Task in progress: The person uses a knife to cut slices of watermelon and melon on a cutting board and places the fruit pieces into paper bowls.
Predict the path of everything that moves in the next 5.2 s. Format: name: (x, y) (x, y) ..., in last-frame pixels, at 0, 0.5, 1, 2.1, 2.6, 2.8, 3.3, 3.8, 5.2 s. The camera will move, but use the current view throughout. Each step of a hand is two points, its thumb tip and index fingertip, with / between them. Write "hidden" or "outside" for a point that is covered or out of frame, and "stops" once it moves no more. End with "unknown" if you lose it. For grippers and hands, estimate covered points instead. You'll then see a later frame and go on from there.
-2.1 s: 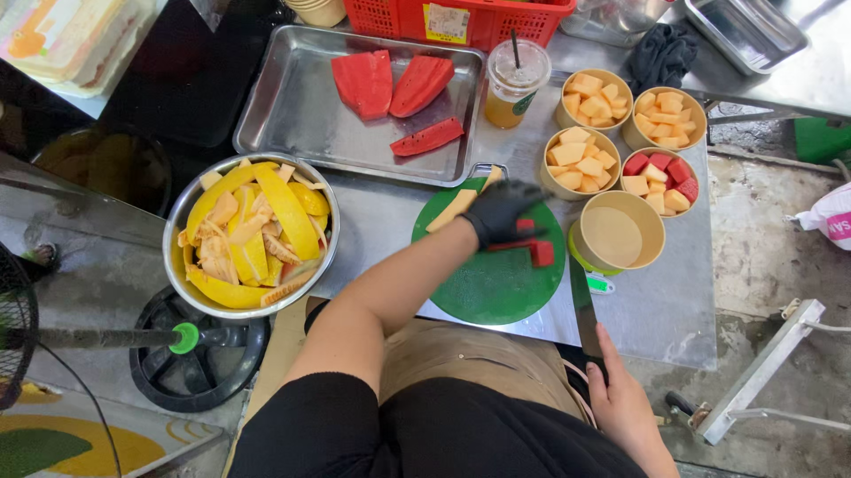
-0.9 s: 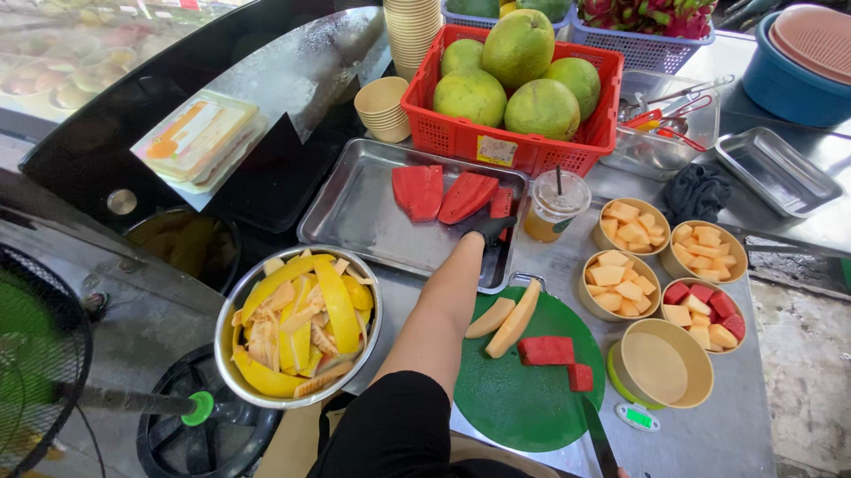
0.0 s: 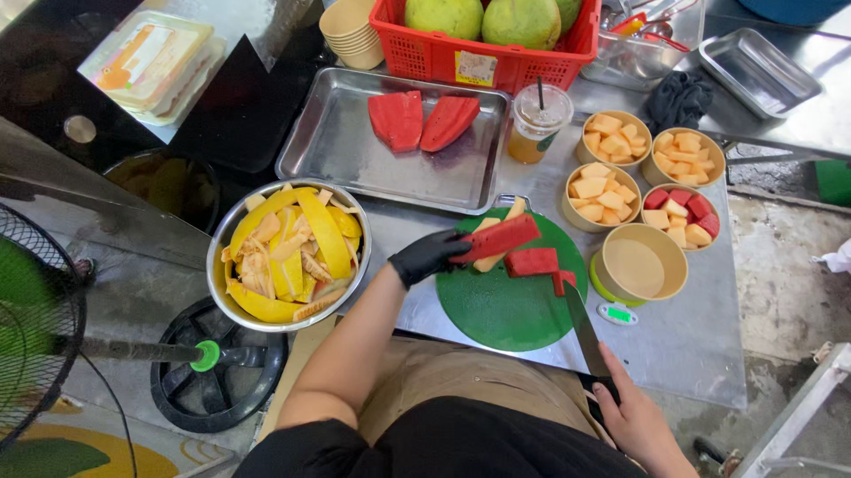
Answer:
kitchen knife with black handle: (589, 345) (556, 331) (538, 322) (509, 338) (561, 356) (579, 399) (549, 368) (567, 352) (569, 370)
long seeded watermelon slice: (495, 239) (496, 307) (495, 312) (495, 312) (501, 305) (511, 306) (514, 302) (530, 285) (639, 262)
bunch of cut watermelon chunks: hidden hidden hidden hidden (479, 298) (486, 300) (493, 303) (499, 324) (511, 303)
left hand: (469, 244)/(479, 241) (479, 319)/(479, 308) (467, 329)/(467, 311) (463, 328)/(457, 310) (498, 326)/(470, 265) (503, 332)/(482, 273) (513, 323)/(518, 287) (540, 294)/(548, 268) (507, 321)/(515, 280)
right hand: (599, 391)/(608, 348) (568, 381)/(568, 334) (556, 376)/(549, 326) (540, 388)/(528, 339) (580, 392)/(577, 343) (597, 417)/(580, 374) (551, 375)/(536, 337) (571, 358)/(559, 316) (586, 387)/(567, 346)

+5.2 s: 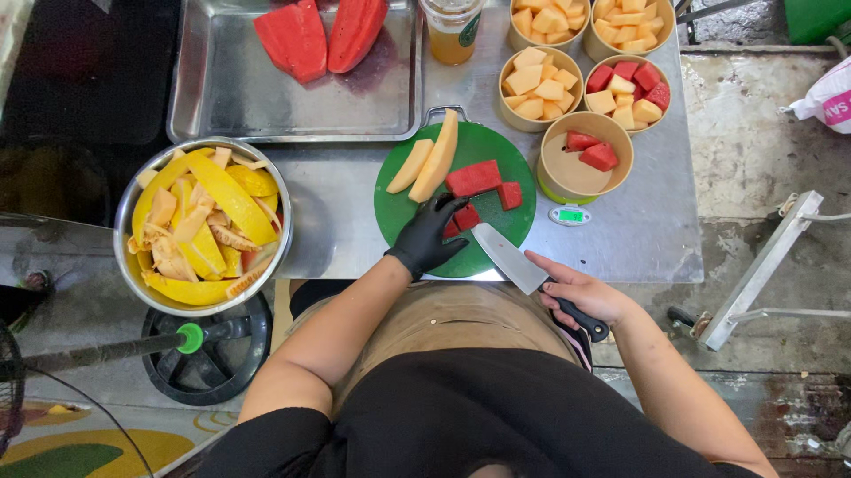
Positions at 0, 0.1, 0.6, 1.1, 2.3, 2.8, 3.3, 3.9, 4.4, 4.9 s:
kitchen knife with black handle: (529, 276) (524, 276) (519, 270) (590, 247) (649, 219) (648, 250) (652, 265) (671, 280) (645, 265) (576, 265)
bunch of cut watermelon chunks: (461, 220) (461, 220) (465, 220) (544, 184) (570, 163) (569, 155) stops
small watermelon cube: (509, 195) (509, 195) (509, 195) (509, 195) (509, 195) (509, 195) (518, 175) (589, 142) stops
left hand: (462, 240)/(464, 196) (468, 238)/(465, 201) (464, 236)/(469, 200) (525, 198)/(543, 163) (551, 177)/(580, 123) (546, 167)/(541, 127) (514, 194)/(522, 171) (572, 131)/(577, 113) (446, 158)/(438, 126) (483, 194)/(477, 155)
right hand: (546, 289)/(527, 252) (543, 291)/(524, 256) (530, 281)/(513, 245) (599, 260)/(584, 216) (657, 229)/(646, 189) (659, 270)/(644, 222) (666, 288)/(657, 241) (682, 298)/(676, 250) (658, 294)/(655, 241) (586, 293)/(589, 243)

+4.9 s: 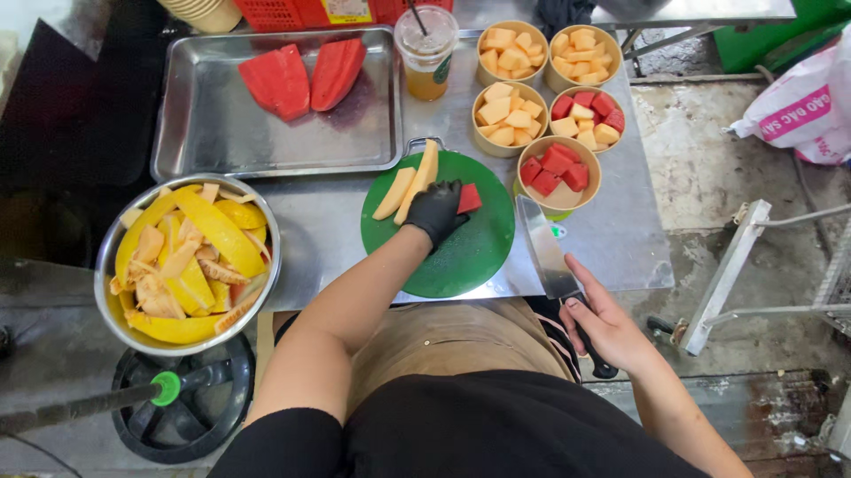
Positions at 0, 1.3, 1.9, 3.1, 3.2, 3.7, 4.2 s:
kitchen knife with black handle: (560, 279) (631, 292) (626, 298) (632, 300) (643, 306) (625, 297) (619, 302)
rectangular watermelon block: (465, 199) (569, 180) (584, 163) (584, 165) (585, 162) (577, 167) (576, 165)
left hand: (467, 218)/(458, 182) (562, 197)/(583, 179) (570, 199)/(576, 178) (567, 191)/(585, 174) (557, 187)/(579, 169) (561, 195)/(580, 148) (554, 192)/(567, 142)
right hand: (571, 305)/(570, 257) (630, 315)/(642, 276) (625, 320)/(636, 279) (628, 323)/(642, 280) (637, 330)/(654, 287) (620, 320)/(633, 277) (617, 322)/(629, 278)

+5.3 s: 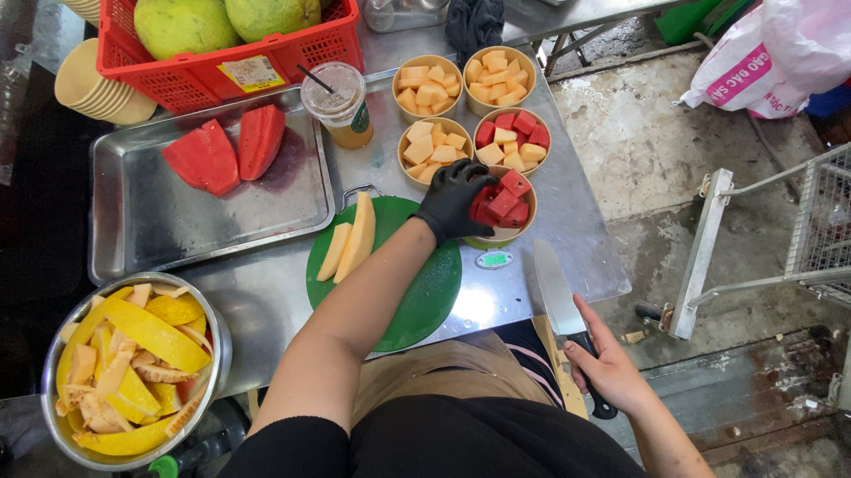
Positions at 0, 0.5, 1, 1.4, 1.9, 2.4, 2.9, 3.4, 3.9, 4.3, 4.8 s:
kitchen knife with black handle: (568, 321) (573, 330) (560, 307) (559, 294) (481, 300) (486, 284) (471, 304) (420, 304) (396, 309) (397, 331) (446, 329)
short peeled melon slice: (334, 251) (334, 251) (334, 251) (334, 251) (330, 256) (338, 239) (394, 302) (387, 290) (382, 291) (386, 290) (392, 280)
left hand: (487, 232)/(494, 184) (499, 221)/(500, 167) (304, 276)/(282, 246) (282, 326)/(259, 296) (334, 300)/(313, 265) (336, 259)/(328, 229) (386, 327)/(386, 290) (371, 320)/(364, 292) (364, 322)/(353, 293) (366, 319)/(350, 307) (409, 307)/(380, 269)
right hand: (567, 348)/(574, 298) (571, 354)/(577, 302) (565, 341)/(568, 288) (565, 323)/(574, 267) (485, 317)/(483, 273) (473, 284)/(474, 249) (481, 327)/(479, 280) (452, 340)/(431, 298) (430, 344)/(406, 307) (432, 354)/(405, 319) (450, 341)/(444, 302)

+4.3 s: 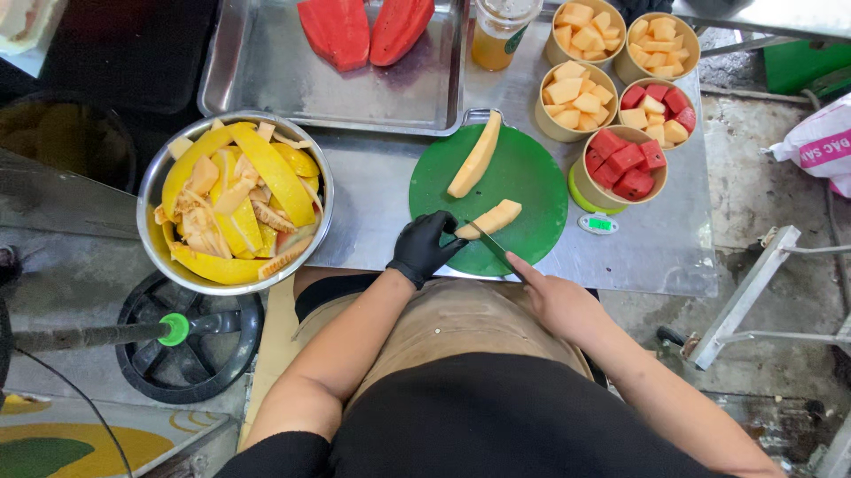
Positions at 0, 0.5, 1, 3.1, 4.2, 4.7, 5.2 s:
kitchen knife with black handle: (503, 258) (538, 274) (530, 270) (574, 222) (662, 246) (654, 275) (544, 249)
short peeled melon slice: (488, 220) (496, 213) (512, 198) (575, 159) (612, 189) (604, 192) (604, 192)
long peeled melon slice: (477, 157) (477, 157) (477, 157) (477, 157) (477, 157) (477, 170) (483, 203)
left hand: (463, 240)/(451, 224) (507, 243)/(494, 198) (520, 213)/(519, 184) (589, 175)/(593, 134) (603, 182)/(613, 151) (481, 186)/(462, 140) (450, 229)/(468, 197)
right hand: (531, 289)/(516, 248) (542, 285)/(541, 250) (533, 273)/(531, 239) (571, 227)/(581, 192) (652, 271)/(677, 234) (644, 295)/(667, 256) (555, 277)/(560, 235)

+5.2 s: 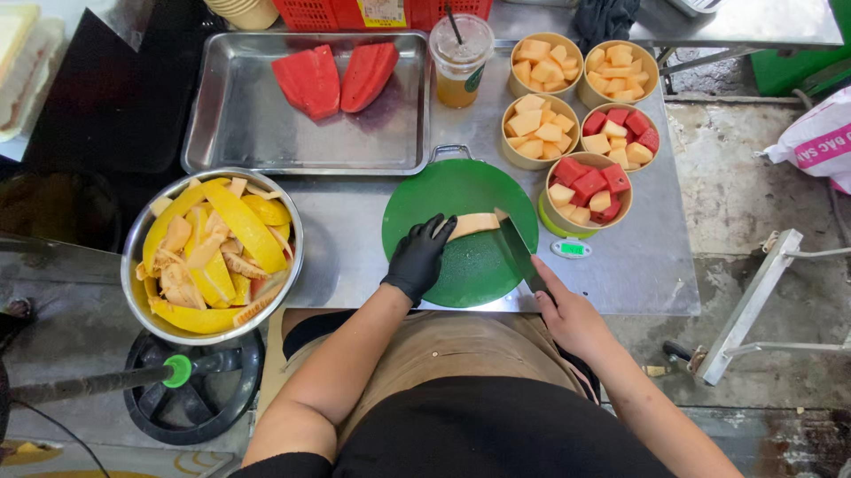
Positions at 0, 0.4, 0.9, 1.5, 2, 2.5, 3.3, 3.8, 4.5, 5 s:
kitchen knife with black handle: (527, 267) (508, 259) (487, 244) (463, 249) (516, 267) (525, 267) (514, 234) (526, 247) (544, 266) (608, 289)
long peeled melon slice: (468, 224) (468, 244) (467, 240) (469, 233) (465, 236) (475, 233) (469, 230) (470, 221) (488, 220) (466, 235)
left hand: (438, 253)/(453, 220) (446, 277)/(443, 237) (439, 284)/(431, 240) (434, 277)/(424, 242) (458, 280)/(439, 233) (448, 244)/(437, 215) (437, 235)/(423, 207) (448, 216)/(438, 184) (491, 235)/(493, 217) (505, 251)/(496, 228)
right hand: (540, 295)/(541, 252) (524, 287)/(518, 246) (507, 289)/(498, 247) (489, 299)/(475, 255) (525, 298)/(524, 254) (533, 283)/(533, 252) (511, 269)/(513, 232) unknown

